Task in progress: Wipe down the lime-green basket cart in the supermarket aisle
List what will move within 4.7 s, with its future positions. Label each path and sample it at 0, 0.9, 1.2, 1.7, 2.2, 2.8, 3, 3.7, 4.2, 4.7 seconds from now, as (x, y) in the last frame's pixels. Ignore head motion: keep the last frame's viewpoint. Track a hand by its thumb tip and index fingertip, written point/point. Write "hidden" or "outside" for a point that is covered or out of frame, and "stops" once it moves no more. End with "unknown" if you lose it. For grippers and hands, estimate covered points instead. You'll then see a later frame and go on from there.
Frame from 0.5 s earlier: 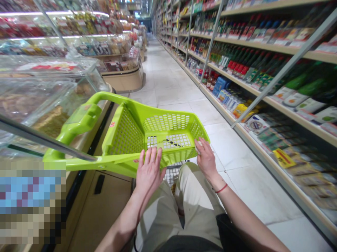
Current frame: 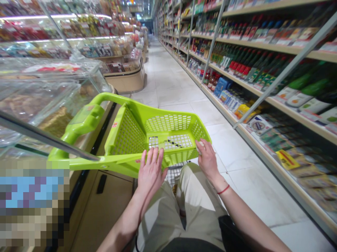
right hand: (203, 154)/(195, 141) (187, 155)/(176, 145) (194, 153)/(184, 144) (182, 156)/(171, 146) (184, 156)/(173, 145) (182, 155)/(172, 147) (181, 155)/(172, 145) (177, 157)/(164, 148) (155, 158)/(147, 148) (165, 159)/(153, 150)

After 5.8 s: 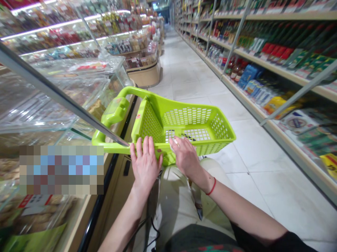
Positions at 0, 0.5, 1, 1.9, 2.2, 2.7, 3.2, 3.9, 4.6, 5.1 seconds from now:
left hand: (160, 153)/(151, 137) (160, 153)/(152, 137) (166, 155)/(159, 138) (167, 154)/(163, 137) (167, 152)/(165, 136) (166, 151)/(163, 136) (167, 151)/(163, 137) (182, 152)/(179, 136) (187, 154)/(188, 137) (187, 154)/(188, 138)
right hand: (176, 149)/(170, 138) (164, 150)/(157, 139) (172, 149)/(165, 138) (203, 145)/(195, 137) (209, 144)/(199, 135) (196, 144)/(188, 135) (184, 144)/(176, 134) (201, 142)/(193, 134) (211, 143)/(202, 133) (207, 145)/(198, 135)

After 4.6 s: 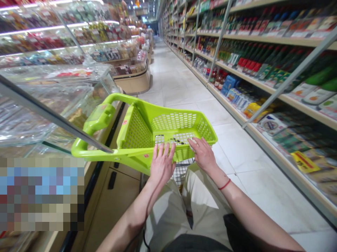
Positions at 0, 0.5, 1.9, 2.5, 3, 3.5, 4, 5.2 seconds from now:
lime-green basket cart: (157, 132) (158, 132) (157, 133) (158, 132) (158, 133) (157, 132) (162, 128) (168, 121)
left hand: (175, 161)/(175, 144) (174, 161)/(175, 145) (175, 163)/(175, 145) (175, 164)/(175, 145) (174, 164)/(175, 145) (174, 163)/(174, 145) (171, 159)/(172, 141) (167, 164)/(174, 147)
right hand: (197, 149)/(188, 140) (194, 150)/(184, 141) (199, 151)/(189, 142) (194, 152)/(183, 142) (212, 149)/(204, 139) (217, 148)/(208, 139) (217, 150)/(209, 142) (191, 158)/(180, 150)

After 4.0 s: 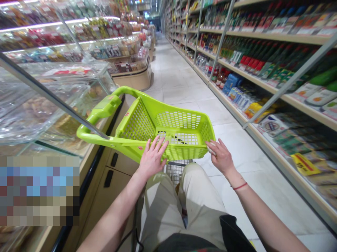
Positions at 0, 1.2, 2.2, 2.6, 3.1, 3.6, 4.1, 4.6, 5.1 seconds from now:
lime-green basket cart: (158, 128) (165, 121) (165, 123) (165, 123) (164, 124) stops
left hand: (167, 159)/(168, 141) (162, 163)/(170, 147) (158, 175)/(164, 158) (159, 175)/(163, 157) (156, 176)/(160, 158) (156, 177)/(158, 159) (158, 177)/(159, 160) (155, 178)/(158, 161) (154, 178)/(157, 161)
right hand: (214, 151)/(205, 143) (186, 158)/(176, 151) (177, 167)/(166, 157) (181, 165)/(171, 154) (194, 163)/(182, 153) (170, 170)/(160, 161) (168, 170)/(160, 158) (191, 165)/(180, 155) (172, 169)/(162, 160)

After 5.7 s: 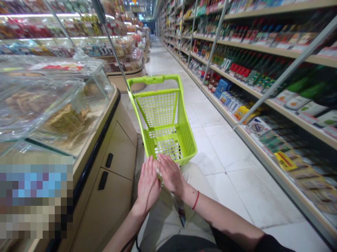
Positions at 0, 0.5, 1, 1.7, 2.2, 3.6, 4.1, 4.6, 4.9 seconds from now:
right hand: (160, 170)/(154, 160) (176, 168)/(167, 160) (168, 170)/(158, 162) (164, 172)/(154, 163) (188, 166)/(177, 156) (173, 170)/(164, 161) (165, 170)/(155, 161) (181, 168)/(170, 159) (158, 172)/(150, 163)

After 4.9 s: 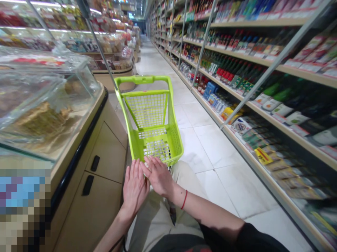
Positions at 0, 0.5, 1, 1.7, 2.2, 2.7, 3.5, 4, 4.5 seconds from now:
left hand: (146, 178)/(142, 161) (149, 177)/(143, 161) (149, 175)/(145, 162) (152, 175)/(147, 162) (155, 173)/(148, 162) (153, 173)/(148, 162) (150, 172)/(148, 165) stops
right hand: (147, 173)/(140, 164) (166, 169)/(156, 161) (154, 172)/(144, 164) (155, 172)/(145, 163) (169, 167)/(160, 158) (165, 170)/(156, 161) (170, 169)/(158, 161) (168, 170)/(157, 162) (164, 172)/(153, 164)

